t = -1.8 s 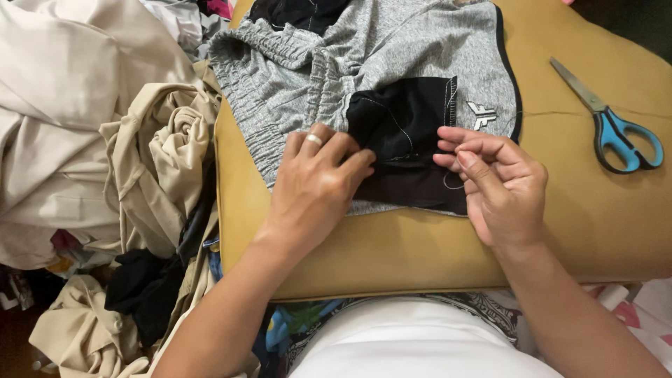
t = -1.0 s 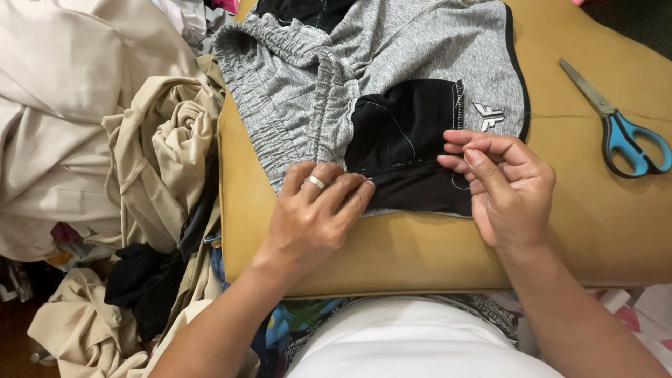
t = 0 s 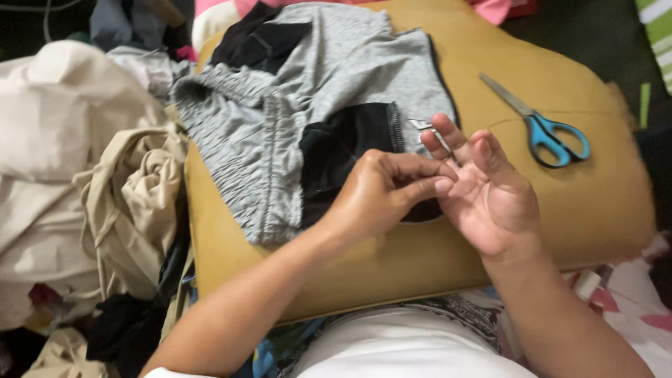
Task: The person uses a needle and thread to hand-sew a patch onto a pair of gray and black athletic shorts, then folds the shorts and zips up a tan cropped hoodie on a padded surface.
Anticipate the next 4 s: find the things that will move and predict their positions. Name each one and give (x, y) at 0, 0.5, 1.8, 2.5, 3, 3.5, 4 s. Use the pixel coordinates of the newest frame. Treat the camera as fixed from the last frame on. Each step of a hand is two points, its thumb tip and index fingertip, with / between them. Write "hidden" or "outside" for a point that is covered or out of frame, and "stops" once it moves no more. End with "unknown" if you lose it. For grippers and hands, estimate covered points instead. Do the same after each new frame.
blue-handled scissors: (538, 124) (538, 124) (538, 124) (538, 124) (538, 124) (538, 124) (614, 112)
left hand: (446, 185)/(452, 176) (660, 115)/(659, 130) outside/(664, 244) outside outside (530, 129)/(569, 83) (586, 134)/(580, 103)
right hand: (487, 142)/(478, 138) (671, 149)/(656, 148) outside outside outside outside outside

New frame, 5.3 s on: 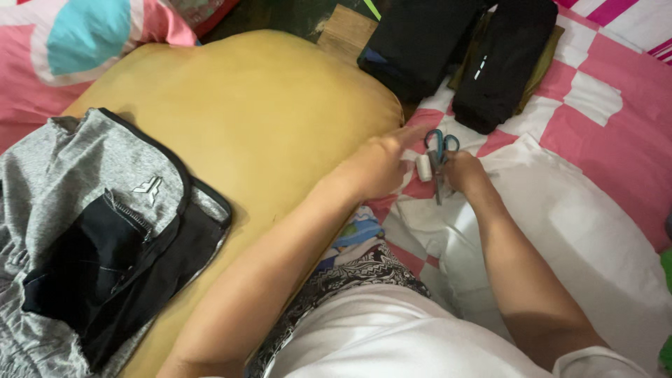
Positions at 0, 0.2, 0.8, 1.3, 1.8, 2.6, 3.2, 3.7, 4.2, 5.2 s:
gray and black athletic shorts: (94, 242) (94, 242) (9, 301) (60, 240) (36, 229) (96, 292) (114, 247) (91, 261) outside outside
blue-handled scissors: (439, 160) (412, 174) stops
left hand: (412, 164)/(428, 120) (391, 150)/(409, 101) outside (73, 293)/(16, 281) outside (67, 244)/(86, 207) outside (18, 146)/(125, 136) outside outside
right hand: (443, 166)/(442, 160) (425, 134)/(427, 142) outside (134, 257)/(143, 233) (34, 204)/outside (53, 216)/(18, 218) (298, 97)/(273, 84) outside outside unknown

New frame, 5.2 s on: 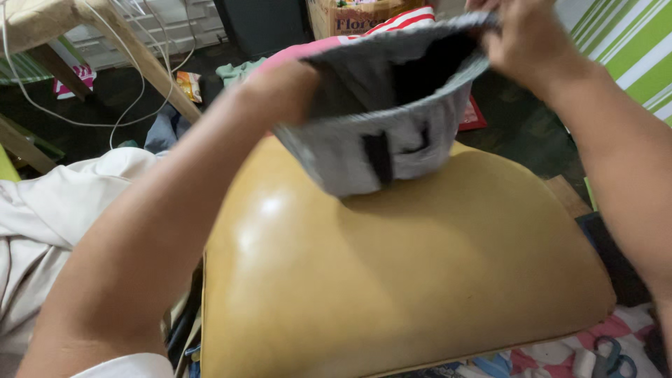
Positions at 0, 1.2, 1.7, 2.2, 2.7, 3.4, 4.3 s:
gray and black athletic shorts: (378, 116) (370, 118) (376, 89) (382, 86) (365, 59) (362, 246) (384, 252)
left hand: (292, 104)/(297, 102) (260, 62)/(239, 41) (241, 18)/(241, 1) outside unknown

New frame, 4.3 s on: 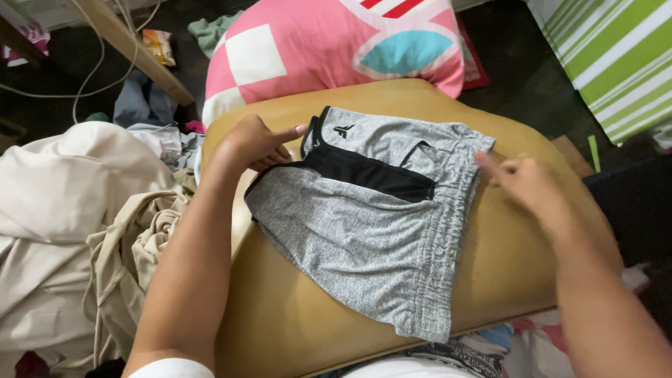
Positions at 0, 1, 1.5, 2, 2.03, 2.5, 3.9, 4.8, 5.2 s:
gray and black athletic shorts: (373, 210) (373, 65) (366, 194) (361, 194) (361, 194) (375, 198) (381, 200) (356, 193) (376, 190)
left hand: (305, 132)/(283, 159) (260, 101)/(262, 89) (284, 233)/(318, 217) (273, 231)/(292, 220) (273, 229)/(291, 216) (257, 178)/(270, 158) (262, 153)/(272, 141) (289, 275)/(287, 244) (333, 289)/(331, 245)
right hand: (479, 166)/(500, 188) (485, 94)/(487, 77) (452, 221)/(430, 199) (449, 250)/(441, 212) (448, 244)/(443, 216) (450, 151)/(437, 137) (403, 97)/(404, 84) (450, 249)/(435, 220) (479, 228)/(457, 198)

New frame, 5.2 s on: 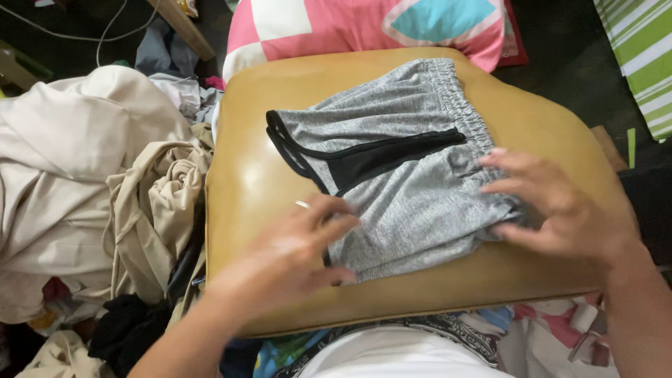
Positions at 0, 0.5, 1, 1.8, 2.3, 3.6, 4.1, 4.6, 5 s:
gray and black athletic shorts: (399, 173) (390, 113) (376, 194) (404, 55) (392, 154) (387, 161) (416, 174) (574, 217) outside
left hand: (347, 273)/(350, 227) (308, 169)/(314, 149) (300, 184)/(280, 154) (277, 84)/(254, 69) (302, 159)/(308, 151) (347, 150)/(316, 114) (409, 168)/(380, 93) outside/(670, 165) outside
right hand: (504, 226)/(487, 192) (500, 154)/(493, 130) (472, 160)/(485, 113) (517, 82)/(527, 60) (492, 145)/(495, 141) (447, 156)/(488, 116) (475, 162)/(488, 123) (659, 247)/(639, 199) outside

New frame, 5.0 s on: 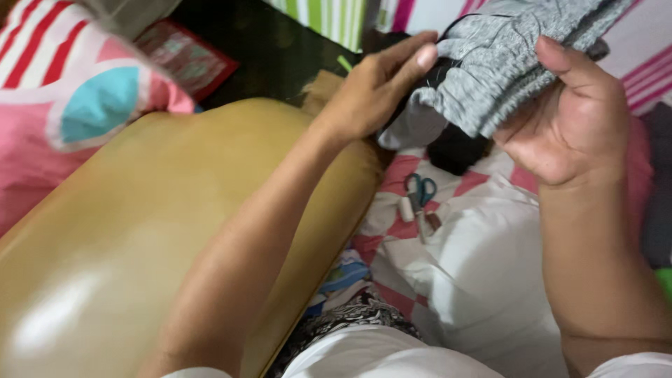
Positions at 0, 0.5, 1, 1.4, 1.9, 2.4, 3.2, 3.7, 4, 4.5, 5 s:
gray and black athletic shorts: (504, 63) (531, 31) (476, 88) (474, 90) (483, 78) (479, 89) hidden hidden hidden hidden hidden
tan cropped hoodie: outside outside outside outside outside outside outside outside outside outside (18, 222)
left hand: (430, 53)/(433, 36) (441, 80)/(435, 72) (419, 91)/(418, 88) (415, 99)/(414, 92) (414, 105)/(412, 94) (362, 114)/(341, 83) (9, 368)/outside outside outside outside outside
right hand: (546, 43)/(502, 37) (561, 12)/(557, 5) (484, 118)/(473, 111) (476, 123)/(467, 116) (454, 106)/(473, 89) (384, 102)/(410, 63) outside outside outside outside (14, 69)/(30, 59)

